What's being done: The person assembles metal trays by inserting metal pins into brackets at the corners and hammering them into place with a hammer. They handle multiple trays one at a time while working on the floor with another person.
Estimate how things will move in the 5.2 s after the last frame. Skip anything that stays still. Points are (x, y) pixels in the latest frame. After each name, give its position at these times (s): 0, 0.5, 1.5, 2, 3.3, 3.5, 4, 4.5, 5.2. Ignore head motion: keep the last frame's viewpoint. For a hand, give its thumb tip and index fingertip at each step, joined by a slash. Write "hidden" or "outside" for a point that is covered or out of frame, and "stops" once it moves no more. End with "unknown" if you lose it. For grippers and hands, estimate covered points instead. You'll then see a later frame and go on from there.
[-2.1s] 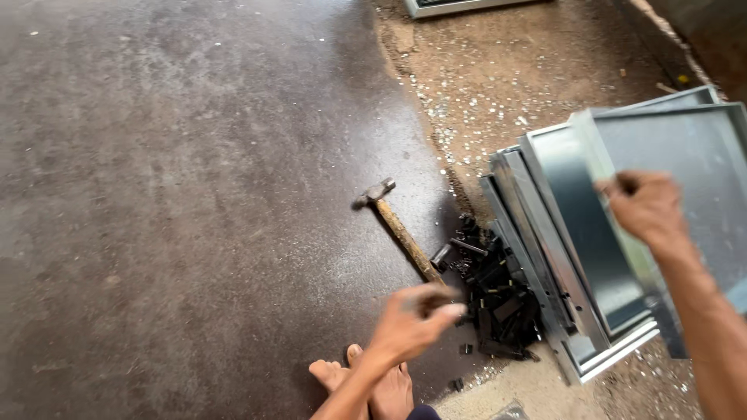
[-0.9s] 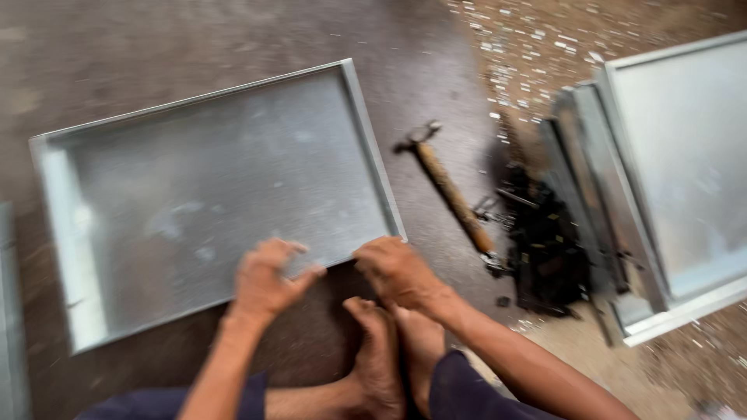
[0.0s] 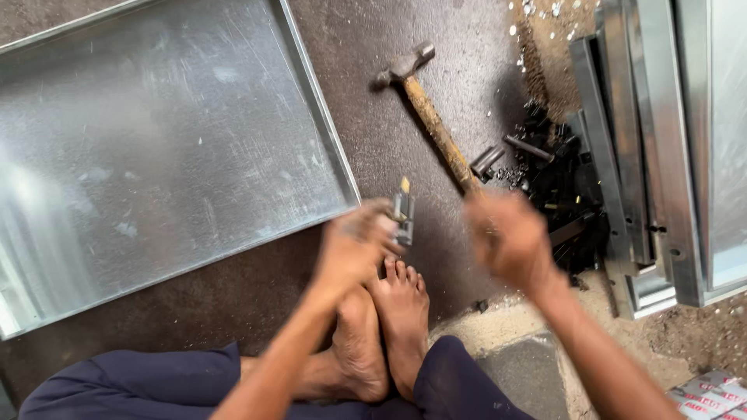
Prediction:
wooden-handled hammer: (437, 128) (437, 128) (437, 128) (437, 128) (403, 191) (411, 195) (478, 279) (473, 258) (403, 177)
black latch with brass pin: (403, 216) (302, 186) (308, 181) (320, 169) (327, 175) (327, 179) (320, 173) stops
thin steel punch: (529, 148) (529, 148) (529, 148) (529, 148) (529, 148) (529, 148) (434, 142) (319, 135) (342, 145)
left hand: (392, 228)/(396, 204) (303, 196)/(299, 176) (322, 191)/(317, 179) (337, 180)/(329, 168) (345, 177)/(335, 178) (343, 178)/(335, 174) (510, 167)/(521, 166) (338, 138)/(339, 125) (343, 154)/(351, 138)
right hand: (473, 214)/(470, 212) (519, 135)/(523, 137) (355, 167)/(362, 160) (357, 174)/(372, 173) (423, 243)/(436, 259) (436, 247)/(445, 267) (487, 322)/(495, 341) (494, 310)/(499, 328) (452, 239)/(461, 263)

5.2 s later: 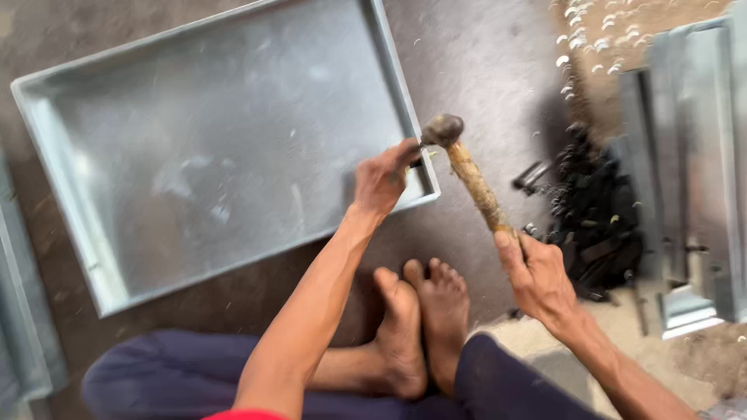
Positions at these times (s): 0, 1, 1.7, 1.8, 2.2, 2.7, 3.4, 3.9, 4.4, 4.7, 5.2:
galvanized metal tray: (228, 146) (228, 146) (228, 146) (228, 146) (228, 146) (228, 146) (228, 146) (228, 146) (232, 165) (233, 155) (243, 153)
wooden-handled hammer: (473, 184) (529, 280) (505, 229) (586, 194) (530, 201) (499, 262) (513, 291) (513, 291) (513, 291) (513, 291) (517, 277)
black latch with brass pin: (414, 161) (414, 161) (414, 161) (414, 161) (414, 161) (414, 161) (414, 161) (414, 161) (414, 161) (413, 94) (408, 152)
thin steel punch: (414, 149) (525, 215) stops
thick steel cylinder tool: (530, 177) hidden (417, 164) (419, 161) (421, 153) (411, 170) (453, 229) stops
left hand: (406, 158)/(419, 144) (537, 171)/(528, 145) (410, 162)/(419, 149) (413, 164)/(419, 154) (412, 161)/(419, 144) (422, 175)/(427, 169) (412, 223)/(382, 171) (386, 226)/(369, 220) (387, 223)/(369, 218) (380, 175)/(363, 176) (389, 215)/(378, 207)
right hand: (513, 246)/(515, 271) (546, 328)/(543, 355) (525, 284)/(519, 308) (557, 260)/(543, 271) (534, 266)/(524, 286) (513, 306)/(521, 324) (541, 174)/(547, 169) (556, 183)/(562, 176) (534, 178)/(539, 180) (402, 170)/(413, 156) (525, 321)/(545, 306)

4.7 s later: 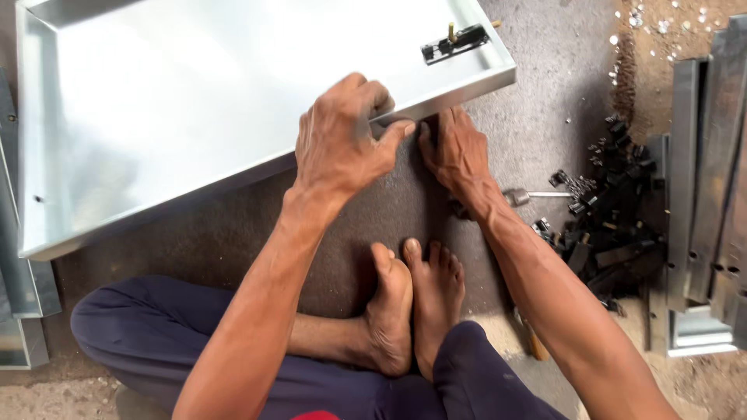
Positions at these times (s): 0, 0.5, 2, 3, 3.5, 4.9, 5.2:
galvanized metal tray: (251, 87) (261, 92) (243, 96) (243, 96) (243, 96) (139, 51) (244, 84)
wooden-handled hammer: (531, 327) (521, 261) (489, 187) (679, 241) (537, 151) (527, 145) (527, 145)
black latch with brass pin: (455, 43) (437, 113) (437, 113) (437, 113) (437, 113) outside (66, 37)
left hand: (405, 134)/(386, 132) (405, 181)/(395, 172) (413, 153)/(404, 154) (417, 115)/(411, 108) (443, 116)/(416, 93) (146, 197)/(137, 167) (334, 195)/(320, 181)
right hand: (425, 135)/(438, 121) (528, 307)/(551, 295) (507, 248)/(499, 267) (612, 242)/(564, 235) (546, 202)/(551, 216) (250, 177)/(224, 152) (462, 232)/(461, 219)

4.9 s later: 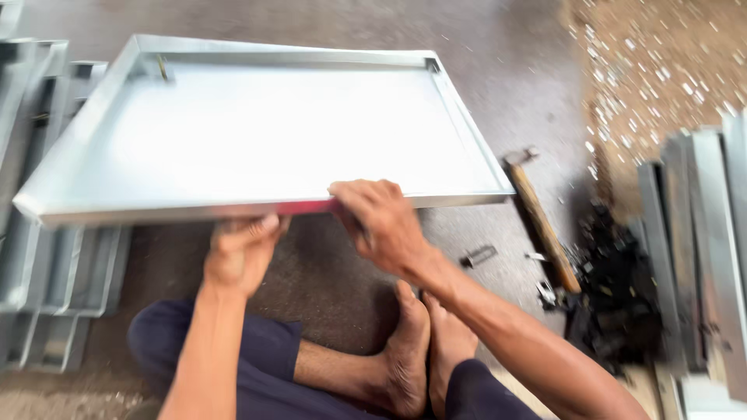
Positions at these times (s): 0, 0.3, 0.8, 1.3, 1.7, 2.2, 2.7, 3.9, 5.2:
galvanized metal tray: (274, 131) (329, 160) (300, 202) (320, 193) stops
wooden-handled hammer: (540, 224) (540, 224) (540, 224) (540, 224) (540, 224) (540, 224) (540, 224) (540, 224) (502, 203)
black latch with brass pin: (161, 70) (227, 119) (220, 143) stops
black latch with brass pin: hidden hidden hidden hidden hidden (580, 257) (420, 188) (454, 100) (445, 117)
thick steel cylinder tool: (479, 255) (507, 269) (553, 316) stops
left hand: (274, 218)/(273, 197) (391, 244)/(380, 232) (382, 298)/(361, 298) (512, 298)/(507, 295) (546, 301)/(538, 302) (562, 279)/(553, 245) (392, 216)/(394, 191) (440, 143)/(437, 131) (438, 147)/(436, 144)
right hand: (346, 214)/(337, 192) (493, 290)/(492, 277) (616, 261)/(645, 251) (624, 277)/(651, 270) (620, 277)/(638, 287) (581, 284)/(573, 280) (609, 242)/(613, 238) (466, 135)/(473, 134) (505, 204)/(510, 226)

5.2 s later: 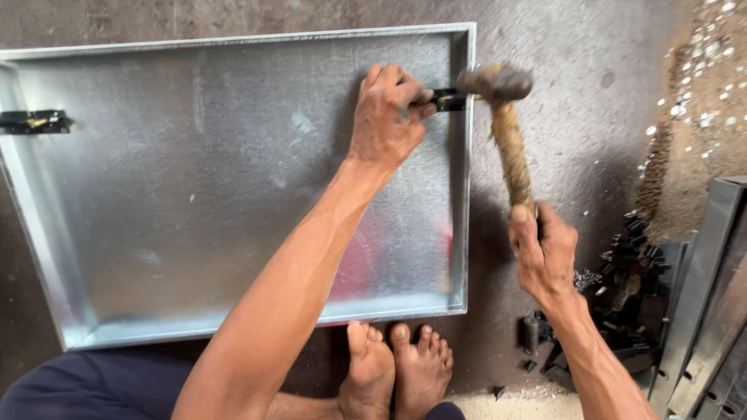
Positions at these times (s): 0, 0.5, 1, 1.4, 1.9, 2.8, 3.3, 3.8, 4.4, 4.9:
wooden-handled hammer: (511, 157) (497, 137) (691, 177) (644, 226) (597, 190) (615, 201) (583, 249) (551, 235) (539, 157) (546, 207)
black latch with brass pin: (446, 100) (447, 101) (464, 90) stops
thin steel punch: hidden hidden (565, 275) (464, 76) (459, 80) (501, 97) (556, 277) (562, 296) stops
thick steel cylinder tool: (530, 334) (530, 334) (530, 334) (530, 334) (530, 334) (530, 334) (530, 334) (466, 61) (464, 71) (468, 60)
left hand: (431, 106)/(429, 101) (432, 105)/(426, 102) (536, 278)/(555, 261) (476, 123)/(480, 105) (466, 94)/(480, 70) (509, 117)/(506, 113) (543, 322)/(558, 315) (459, 71)/(476, 44) (448, 72)/(468, 53) (458, 66)/(461, 38)
right hand: (519, 211)/(519, 231) (504, 191)/(512, 220) (673, 247)/(639, 269) (640, 289)/(619, 305) (601, 261)/(585, 271) (633, 266)/(610, 299) (592, 302)/(585, 321) (556, 285)/(548, 314) (557, 228)/(537, 233) (540, 257)/(539, 273)

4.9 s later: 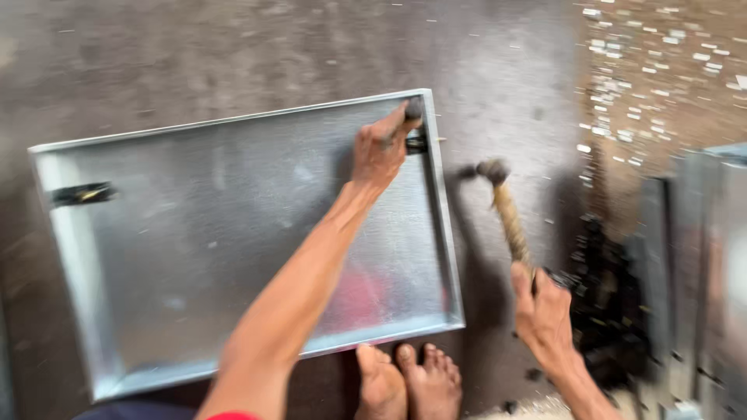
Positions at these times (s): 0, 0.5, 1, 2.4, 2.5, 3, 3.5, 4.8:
wooden-handled hammer: (510, 224) (523, 292) (523, 292) (550, 275) (566, 255) (480, 187) (479, 188) (464, 197)
thick steel cylinder tool: (412, 111) (587, 230) stops
left hand: (413, 119)/(411, 98) (405, 144)/(400, 129) (375, 328)/(357, 318) (367, 247)/(359, 248) (375, 140)/(363, 123) (406, 124)/(389, 60) (406, 127)/(387, 64) (408, 129)/(386, 52)
right hand: (513, 267)/(517, 284) (594, 231)/(599, 219) (592, 242)/(601, 242) (565, 327)/(580, 322) (568, 322)/(580, 300) (488, 243)/(492, 262) (489, 240)/(493, 265) (484, 238)/(490, 265)

